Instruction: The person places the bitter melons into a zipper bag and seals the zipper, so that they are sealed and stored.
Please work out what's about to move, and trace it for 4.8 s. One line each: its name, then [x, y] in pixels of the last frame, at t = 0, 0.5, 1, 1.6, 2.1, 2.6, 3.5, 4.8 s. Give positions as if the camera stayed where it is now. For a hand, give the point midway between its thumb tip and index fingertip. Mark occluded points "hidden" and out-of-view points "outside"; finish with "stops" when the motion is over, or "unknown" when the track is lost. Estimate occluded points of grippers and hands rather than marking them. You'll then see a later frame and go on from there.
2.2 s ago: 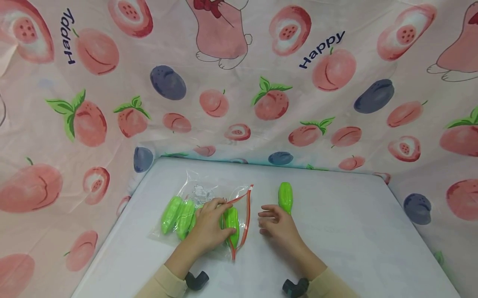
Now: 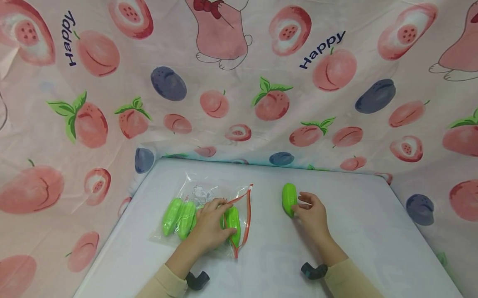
green bitter melon: [290, 200] [289, 200] [287, 199] [285, 199] [279, 201] [274, 205] [264, 209] [251, 209]
right hand: [297, 199] [296, 198] [293, 199] [290, 201] [284, 203] [280, 207] [271, 213] [257, 210]

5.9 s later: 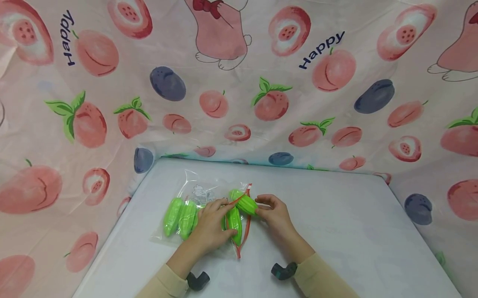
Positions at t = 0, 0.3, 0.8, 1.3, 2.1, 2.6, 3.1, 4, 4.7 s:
green bitter melon: [244, 203] [243, 201] [241, 201] [239, 197] [235, 198] [232, 198] [231, 198] [227, 199] [226, 199]
right hand: [257, 204] [257, 202] [257, 203] [259, 202] [256, 201] [257, 201] [259, 202] [254, 204] [260, 217]

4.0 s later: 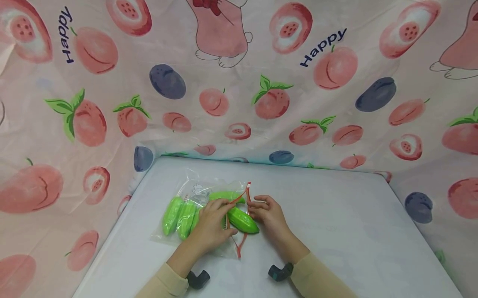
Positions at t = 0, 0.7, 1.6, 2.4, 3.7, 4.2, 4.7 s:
green bitter melon: [243, 221] [242, 219] [237, 225] stops
left hand: [238, 217] [238, 216] [239, 216] [238, 215] [241, 215] [241, 212] [238, 198]
right hand: [254, 203] [260, 216] [252, 222] [246, 225] [249, 229] [247, 234] [246, 236]

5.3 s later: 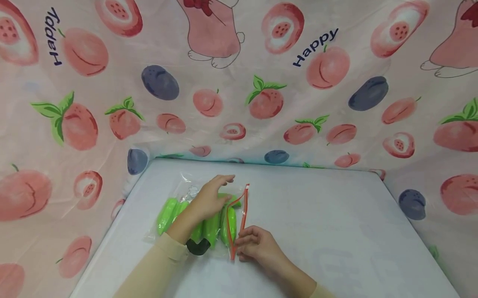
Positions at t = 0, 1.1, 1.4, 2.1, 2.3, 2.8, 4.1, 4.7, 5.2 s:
clear zipper bag with red seal: [201, 216] [203, 217] [205, 218] [208, 220] [209, 220] [209, 221] [213, 223] [217, 225] [218, 226]
green bitter melon: [223, 200] [223, 200] [223, 200] [223, 200] [223, 200] [226, 203] [226, 203] [228, 205] [230, 207]
green bitter melon: [229, 227] [232, 227] [234, 227] [236, 227] [237, 227] [239, 228] [242, 229] [245, 230] [246, 233]
left hand: [235, 185] [242, 175] [243, 176] [248, 178] [249, 180] [248, 181] [242, 176] [246, 176] [250, 178]
right hand: [240, 241] [240, 243] [244, 242] [248, 244] [249, 244] [251, 245] [260, 247] [265, 247] [268, 234]

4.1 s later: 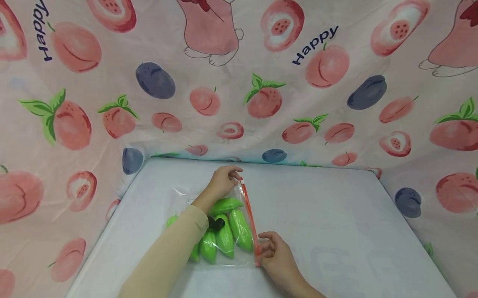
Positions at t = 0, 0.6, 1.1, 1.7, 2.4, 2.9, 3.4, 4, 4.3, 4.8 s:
clear zipper bag with red seal: [211, 225] [215, 227] [216, 227] [218, 228] [219, 229] stops
green bitter melon: [225, 205] [226, 207] [228, 208] [230, 210] [233, 213] [234, 214] stops
green bitter melon: [240, 230] [243, 231] [245, 234] [247, 238] [249, 241] [249, 243] [249, 246] stops
left hand: [240, 176] [244, 176] [248, 178] [252, 180] [256, 182] [257, 184] [259, 185] stops
right hand: [259, 248] [264, 248] [267, 235] [267, 217] [266, 203] [266, 195] [264, 191] stops

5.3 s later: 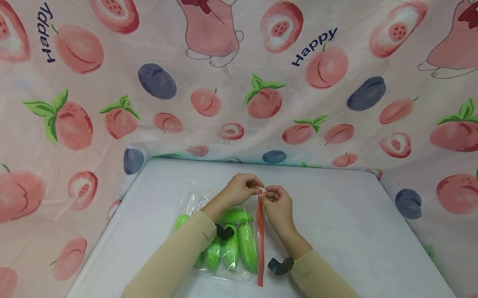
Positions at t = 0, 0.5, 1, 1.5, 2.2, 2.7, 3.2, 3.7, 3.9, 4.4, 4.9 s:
green bitter melon: [235, 216] [235, 215] [234, 214] [235, 213] [234, 212] [234, 211] [233, 209] stops
green bitter melon: [248, 248] [248, 247] [247, 246] [247, 245] [247, 242] [246, 241] [246, 239] stops
left hand: [263, 189] [261, 187] [261, 186] [261, 185] [260, 183] [260, 182] [259, 180] [258, 178] stops
right hand: [263, 192] [262, 194] [262, 195] [262, 197] [261, 199] [260, 201] [259, 203] [259, 206] [259, 206] [261, 208] [260, 212]

